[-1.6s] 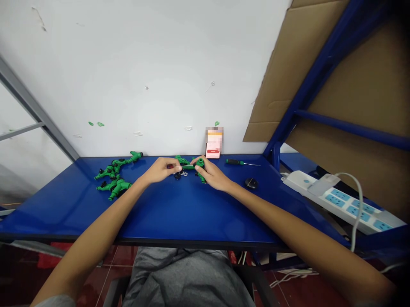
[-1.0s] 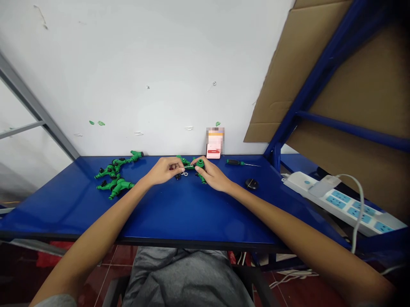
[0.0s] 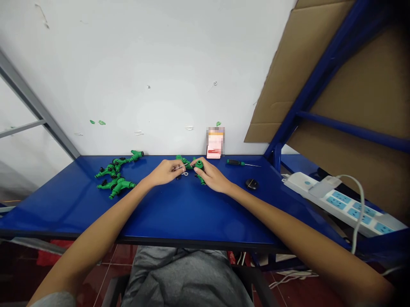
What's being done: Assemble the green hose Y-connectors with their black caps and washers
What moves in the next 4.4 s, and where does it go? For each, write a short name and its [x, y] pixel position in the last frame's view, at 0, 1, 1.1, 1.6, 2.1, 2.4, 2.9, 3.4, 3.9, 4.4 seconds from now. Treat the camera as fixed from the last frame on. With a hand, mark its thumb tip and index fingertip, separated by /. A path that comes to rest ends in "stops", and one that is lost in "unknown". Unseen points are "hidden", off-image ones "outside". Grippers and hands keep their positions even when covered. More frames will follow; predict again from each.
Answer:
left hand: [187, 170]/[184, 173] [188, 165]/[186, 174] [188, 166]/[186, 173] [191, 168]/[186, 173] [190, 165]/[184, 174] [186, 168]/[182, 175] [186, 166]/[191, 168] [189, 169]/[191, 173] stops
right hand: [194, 168]/[193, 167] [192, 172]/[189, 169] [192, 172]/[190, 168] [192, 171]/[190, 168] [193, 172]/[190, 168] [196, 166]/[194, 164] [202, 161]/[198, 158] [198, 171]/[195, 166] [203, 166]/[202, 161] [201, 165]/[201, 161]

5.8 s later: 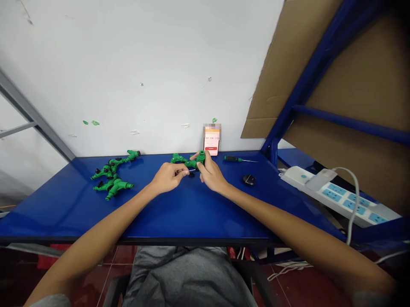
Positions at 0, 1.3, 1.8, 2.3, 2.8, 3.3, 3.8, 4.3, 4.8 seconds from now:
left hand: [189, 171]/[188, 176] [191, 175]/[187, 181] [184, 173]/[186, 177] [188, 171]/[188, 173] [191, 172]/[188, 180] [185, 172]/[187, 175] [186, 175]/[186, 175] [186, 170]/[187, 172] [175, 169]/[179, 164]

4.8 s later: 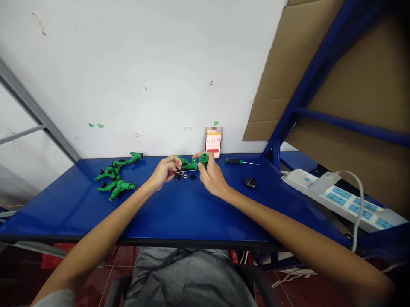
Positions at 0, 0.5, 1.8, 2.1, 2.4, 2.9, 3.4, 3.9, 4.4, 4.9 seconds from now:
small purple-handled screwdriver: [179, 172] [181, 163] [181, 164] [180, 165] [180, 166] [181, 167] [180, 171] [178, 165] [187, 187] [183, 175]
small black cap: hidden [201, 167] [201, 168] [202, 167] [201, 167] [202, 166] [200, 169] [190, 197] [189, 183] [189, 171]
left hand: [176, 171]/[180, 166] [179, 164]/[185, 162] [181, 161]/[177, 167] [184, 164]/[180, 166] [184, 165]/[179, 169] [186, 168]/[182, 169] [187, 173]/[182, 174] [182, 168]/[180, 170] [191, 192]/[192, 189] [189, 174]/[188, 171]
right hand: [200, 163]/[199, 159] [200, 163]/[204, 159] [201, 162]/[204, 159] [201, 162]/[204, 159] [201, 162]/[204, 159] [202, 162]/[205, 158] [199, 163]/[202, 160] [200, 163]/[203, 160] [200, 163]/[202, 160] [190, 169]/[194, 166]

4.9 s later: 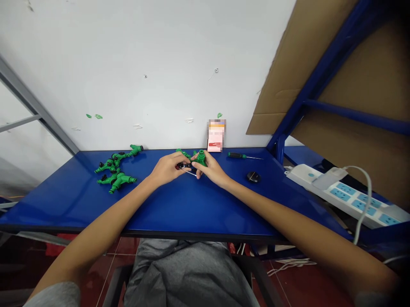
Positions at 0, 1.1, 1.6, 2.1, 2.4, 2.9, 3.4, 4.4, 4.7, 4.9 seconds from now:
small purple-handled screwdriver: [184, 169] [187, 172] [181, 164] [173, 158] [175, 158] [175, 158] stops
small black cap: [190, 165] hidden [192, 164] [190, 161] [191, 160] [193, 158] [198, 153] stops
left hand: [190, 168]/[190, 164] [193, 169]/[191, 168] [189, 167]/[190, 163] [190, 160]/[190, 158] [192, 162]/[190, 159] [189, 158]/[187, 157] [183, 152]/[180, 158] [182, 153]/[178, 159] stops
right hand: [191, 163]/[195, 160] [189, 167]/[195, 160] [194, 160]/[199, 157] [190, 164]/[193, 159] [190, 163]/[191, 160] [191, 162]/[194, 160] [197, 156]/[200, 154] stops

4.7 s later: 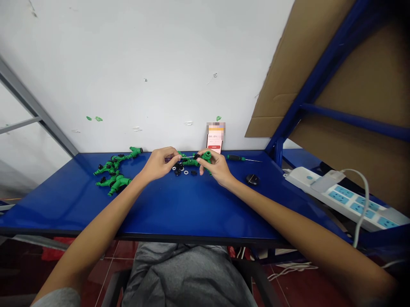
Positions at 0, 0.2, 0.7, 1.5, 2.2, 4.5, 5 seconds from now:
green hose Y-connector: [206, 159] [205, 159] [203, 162] [199, 163] [202, 158] [205, 158] [206, 157]
small purple-handled screwdriver: [176, 158] [177, 159] [181, 163] [179, 162] [181, 161] [194, 174] [194, 174]
left hand: [180, 156]/[177, 162] [181, 157]/[177, 163] [191, 165]/[190, 161] [185, 164]/[184, 162] [183, 162]/[186, 163] unknown
right hand: [196, 159]/[199, 157] [195, 160]/[198, 158] [193, 164]/[195, 162] [196, 167]/[195, 165] [201, 161]/[202, 160] [194, 157]/[197, 158] [194, 156]/[197, 158]

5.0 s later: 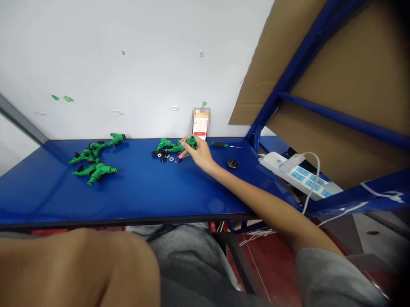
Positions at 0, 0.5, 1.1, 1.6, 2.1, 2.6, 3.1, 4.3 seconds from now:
green hose Y-connector: [190, 142] [192, 142] [191, 145] [190, 146] [182, 147] stops
small purple-handled screwdriver: [178, 159] [178, 159] [173, 158] [155, 137] [165, 141] [170, 155] [165, 151] [163, 149]
right hand: [179, 142]/[182, 144] [181, 140]/[184, 143] [180, 142]/[183, 145] [186, 147]/[181, 143] [188, 151]/[177, 137] [187, 152]/[180, 148] [178, 152]/[174, 146] [180, 150]/[177, 144]

